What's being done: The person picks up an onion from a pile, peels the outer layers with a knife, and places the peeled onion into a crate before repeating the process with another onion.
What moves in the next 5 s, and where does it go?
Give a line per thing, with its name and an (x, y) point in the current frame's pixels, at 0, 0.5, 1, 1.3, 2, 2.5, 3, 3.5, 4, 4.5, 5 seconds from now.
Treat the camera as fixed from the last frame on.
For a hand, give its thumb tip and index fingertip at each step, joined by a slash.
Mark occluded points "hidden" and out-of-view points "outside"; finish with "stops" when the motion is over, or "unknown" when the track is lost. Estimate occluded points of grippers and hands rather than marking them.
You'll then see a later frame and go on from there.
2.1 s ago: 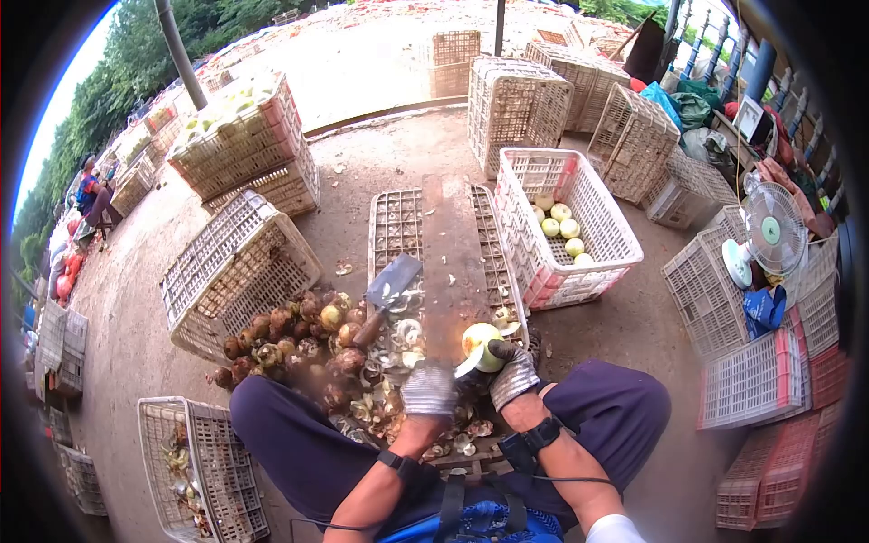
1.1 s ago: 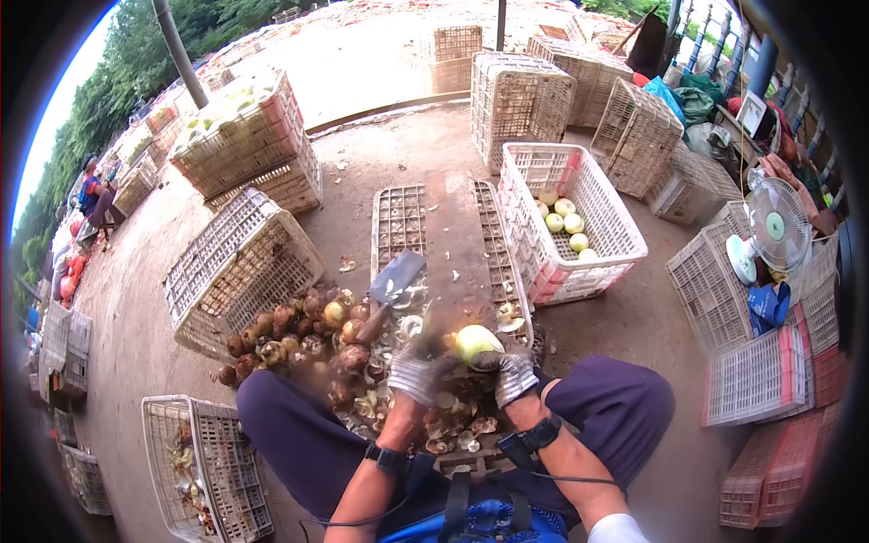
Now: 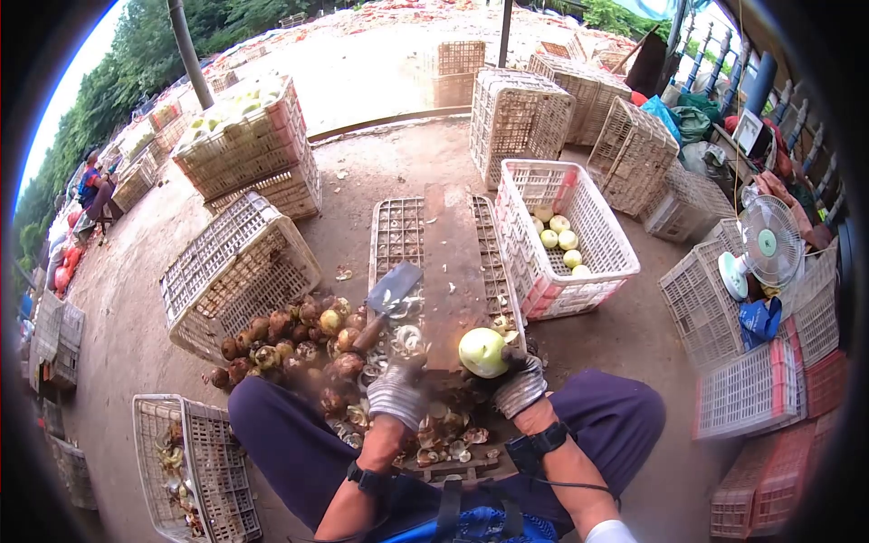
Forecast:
pale green onion: (483, 352) (475, 360) (494, 348) (475, 365) (445, 377) (456, 366) (483, 354) (488, 355) (483, 355) (475, 363) (468, 379)
small peeling knife: (415, 361) (460, 369) (433, 350) (402, 343) (393, 337) (395, 341) (451, 372) (461, 380) (456, 368) (419, 340) (398, 340)
left hand: (429, 382)/(423, 369) (442, 390)/(441, 375) (426, 376)/(418, 362) (431, 372)/(428, 354) (446, 379)/(433, 344) (435, 356)/(429, 344) (436, 389)/(441, 369) (439, 397)/(442, 378) (463, 399)/(466, 391) (447, 372)/(441, 350) (419, 370)/(418, 354)
right hand: (489, 363)/(476, 348) (475, 369)/(474, 351) (502, 357)/(493, 338) (466, 391)/(477, 344) (444, 403)/(465, 347) (432, 400)/(456, 352) (466, 385)/(483, 330) (472, 389)/(489, 334) (465, 390)/(480, 337) (458, 385)/(472, 344) (466, 413)/(459, 355)

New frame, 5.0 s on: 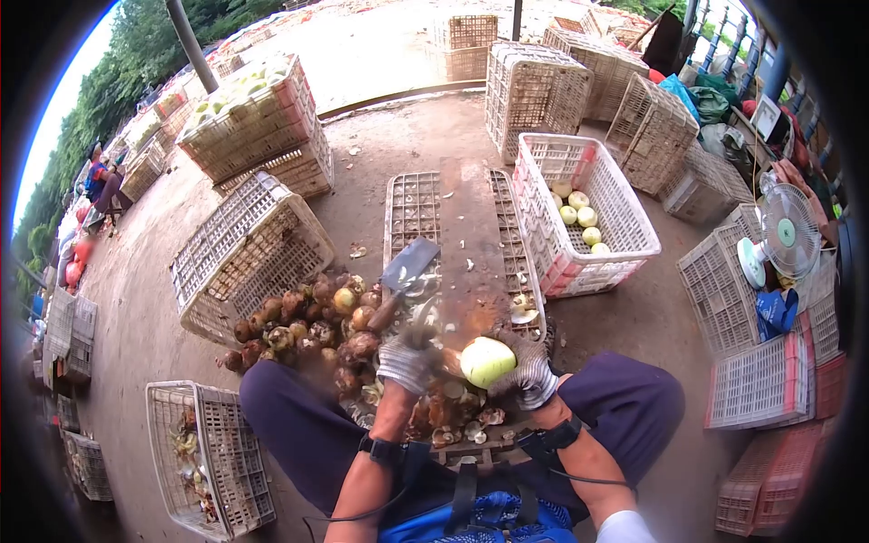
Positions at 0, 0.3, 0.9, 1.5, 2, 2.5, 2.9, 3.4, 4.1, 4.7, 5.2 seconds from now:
pale green onion: (487, 362) (501, 356) (496, 362) (482, 341) (490, 339) (508, 328) (516, 325) (515, 325) (515, 326) (493, 343) (499, 344)
small peeling knife: (414, 320) (405, 317) (443, 328) (424, 329) (435, 327) (491, 358) (494, 352) (490, 350) (489, 360) (438, 324) (407, 317)
left hand: (437, 352)/(435, 336) (415, 349)/(414, 337) (463, 389)/(474, 363) (458, 363)/(464, 357) (471, 354)/(463, 332) (478, 376)/(474, 349) (477, 373)/(470, 345) (472, 371)/(468, 353) (484, 383)/(480, 376) (466, 353)/(459, 334) (436, 348)/(431, 330)
right hand: (485, 399)/(478, 336) (502, 363)/(490, 338) (491, 372)/(491, 329) (507, 334)/(488, 323) (471, 363)/(490, 318) (491, 354)/(514, 310) (500, 346)/(528, 310) (499, 345)/(525, 312) (493, 346)/(521, 309) (470, 373)/(494, 322) (499, 358)/(500, 322)

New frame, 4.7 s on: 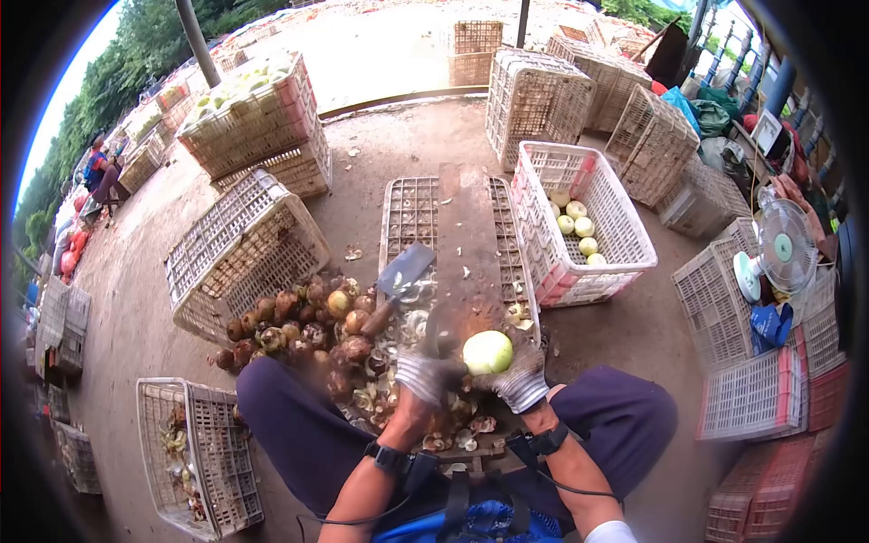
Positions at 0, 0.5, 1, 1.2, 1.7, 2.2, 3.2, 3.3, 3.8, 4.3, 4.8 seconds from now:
pale green onion: (487, 353) (494, 354) (491, 357) (486, 359) (490, 360) (513, 355) (507, 385) stops
small peeling knife: (433, 333) (402, 324) (442, 330) (441, 332) (386, 316) (453, 360) (488, 386) (488, 386) (470, 373) (457, 371) (481, 376)
left hand: (461, 363)/(454, 343) (430, 356)/(426, 338) (456, 361)/(451, 346) (462, 370)/(455, 347) (407, 358)/(399, 328) (447, 372)/(448, 359) (458, 391)/(463, 378) (463, 393)/(463, 380) (462, 391)/(465, 367) (458, 386)/(466, 370) (473, 389)/(477, 376)
right hand: (463, 382)/(489, 332) (494, 369)/(495, 332) (486, 379)/(491, 337) (474, 391)/(484, 339) (484, 393)/(494, 327) (519, 384)/(514, 327) (521, 415)/(500, 359) (522, 419)/(498, 360) (506, 402)/(501, 368) (502, 384)/(510, 358) (497, 386)/(505, 357)

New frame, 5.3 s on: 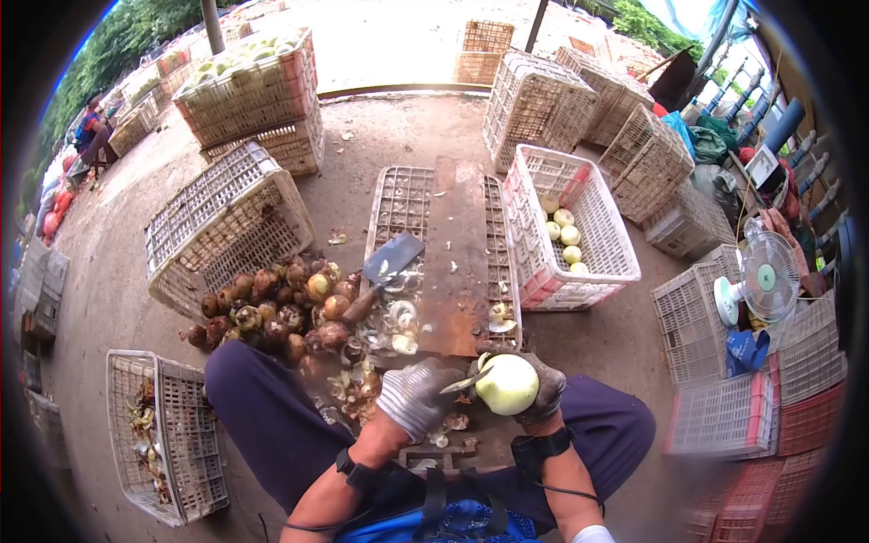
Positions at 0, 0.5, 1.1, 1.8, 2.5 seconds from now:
small peeling knife: (464, 381) (482, 392) (485, 378) (452, 353) (403, 326)
left hand: (456, 395)/(460, 375) (456, 400)/(459, 381) (460, 394)/(463, 382) (464, 391)/(462, 357) (432, 365)/(433, 352)

